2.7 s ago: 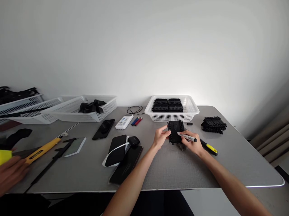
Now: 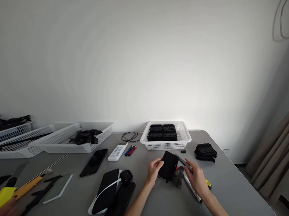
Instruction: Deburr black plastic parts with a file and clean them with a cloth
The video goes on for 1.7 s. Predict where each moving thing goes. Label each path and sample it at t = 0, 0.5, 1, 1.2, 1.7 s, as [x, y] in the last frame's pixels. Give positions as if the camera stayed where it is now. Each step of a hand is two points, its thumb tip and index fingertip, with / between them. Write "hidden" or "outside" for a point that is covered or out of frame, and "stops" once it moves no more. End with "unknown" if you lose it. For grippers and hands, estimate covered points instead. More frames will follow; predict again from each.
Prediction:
black ribbed plastic part: [168, 166] [164, 147] [156, 125] stops
left hand: [165, 161]/[164, 159] [157, 143]/[155, 141] [152, 122]/[150, 122] [151, 125]/[150, 124] [151, 125]/[149, 124]
right hand: [186, 168]/[184, 159] [172, 140]/[173, 145] [160, 123]/[161, 123] unknown

